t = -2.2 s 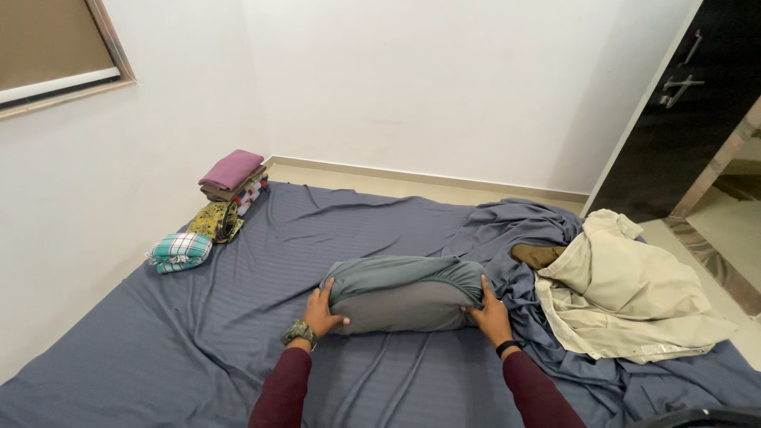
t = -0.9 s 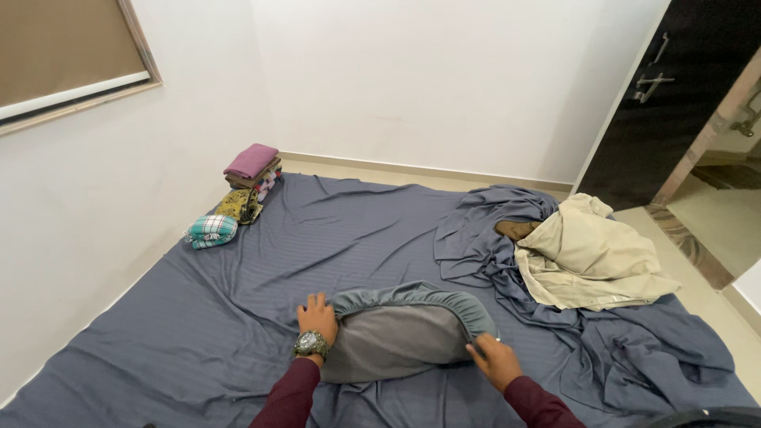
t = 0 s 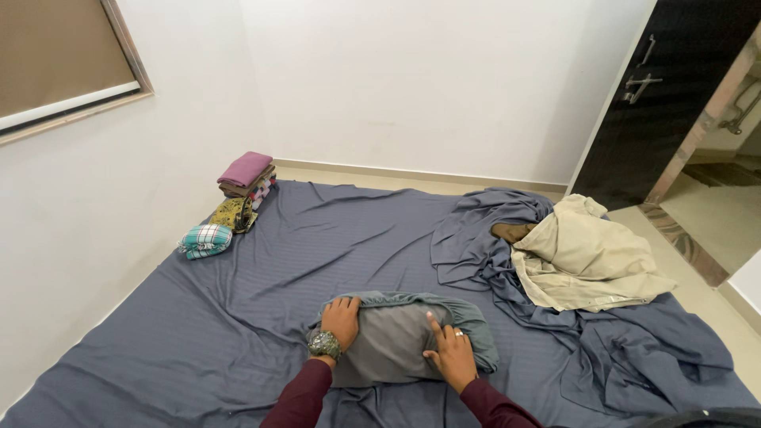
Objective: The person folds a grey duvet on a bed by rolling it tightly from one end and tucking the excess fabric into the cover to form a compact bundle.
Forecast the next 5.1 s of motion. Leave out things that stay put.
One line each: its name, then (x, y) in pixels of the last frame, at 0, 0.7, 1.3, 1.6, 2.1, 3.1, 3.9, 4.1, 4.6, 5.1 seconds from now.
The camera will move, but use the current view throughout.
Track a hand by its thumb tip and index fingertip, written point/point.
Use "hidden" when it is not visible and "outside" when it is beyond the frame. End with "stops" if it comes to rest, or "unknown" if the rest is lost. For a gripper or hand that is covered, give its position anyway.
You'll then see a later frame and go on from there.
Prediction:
grey and teal rolled duvet: (402, 339) (398, 336) (408, 324) (414, 315) (420, 304) (415, 315) (411, 310) (416, 315) (419, 312) (415, 308)
left hand: (355, 307)/(357, 296) (338, 365)/(335, 332) (334, 339)/(333, 320) (321, 316)/(319, 313) (297, 322)/(288, 310) (345, 337)/(328, 339) (334, 310)/(314, 285) (413, 329)/(418, 293) (419, 327)/(409, 281) (415, 305)/(403, 286)
right hand: (420, 352)/(429, 308) (415, 344)/(418, 306) (363, 369)/(353, 332) (373, 326)/(367, 295) (387, 300)/(390, 272) (370, 318)/(351, 290) (477, 305)/(474, 289) (478, 302)/(477, 292) (523, 318)/(515, 303) (525, 319)/(516, 301)

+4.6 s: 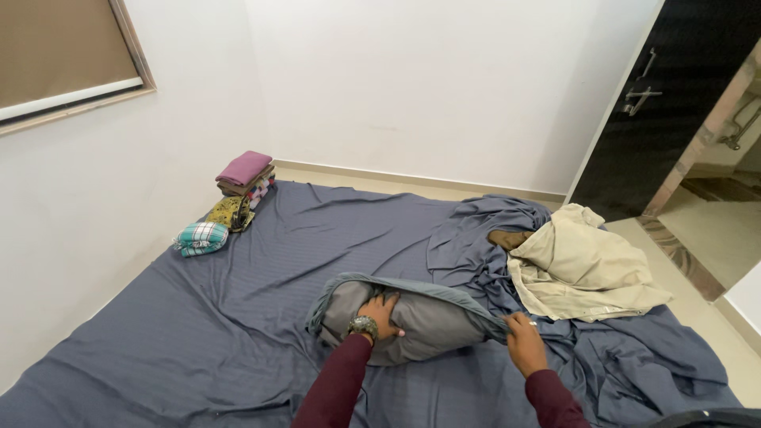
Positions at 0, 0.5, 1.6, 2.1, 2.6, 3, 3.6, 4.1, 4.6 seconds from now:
grey and teal rolled duvet: (407, 319) (403, 315) (401, 305) (397, 304) (395, 300) (393, 285) (396, 310) stops
left hand: (406, 334)/(398, 288) (403, 311)/(392, 292) (458, 312)/(456, 282) (460, 313)/(451, 285) (457, 300)/(441, 283) (452, 280)/(442, 268) (457, 296)/(446, 297) (449, 315)/(434, 298) (446, 302)/(444, 289)
right hand: (508, 329)/(500, 313) (510, 330)/(501, 312) (520, 300)/(514, 289) (505, 271)/(502, 268) (518, 318)/(513, 313) (477, 292)/(483, 295) (484, 305)/(482, 297) (490, 283)/(486, 282) (456, 374)/(457, 351)

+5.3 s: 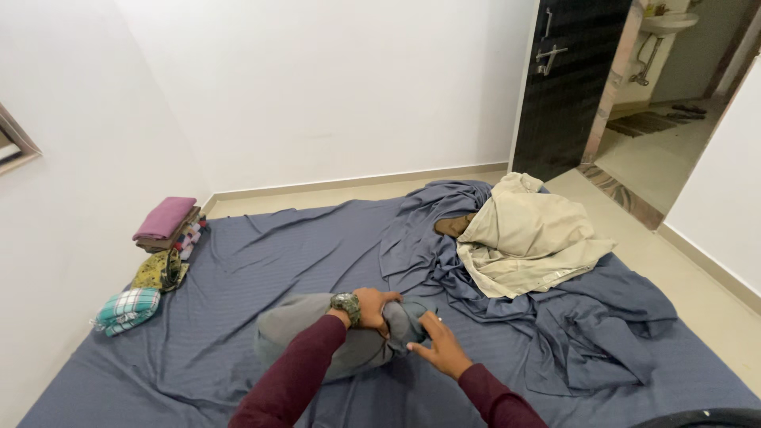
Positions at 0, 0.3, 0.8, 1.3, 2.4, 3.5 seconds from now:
grey and teal rolled duvet: (340, 336) (368, 375) (367, 376) (353, 382) (353, 391) (336, 382)
left hand: (384, 334)/(398, 297) (387, 345)/(390, 325) (386, 342)/(381, 320) (371, 335)/(357, 327) (368, 359)/(369, 331) (347, 338)/(359, 322)
right hand: (407, 344)/(418, 322) (402, 330)/(410, 318) (406, 330)/(410, 326) (385, 337)/(388, 338) (394, 342)/(402, 321) (361, 335)/(380, 307)

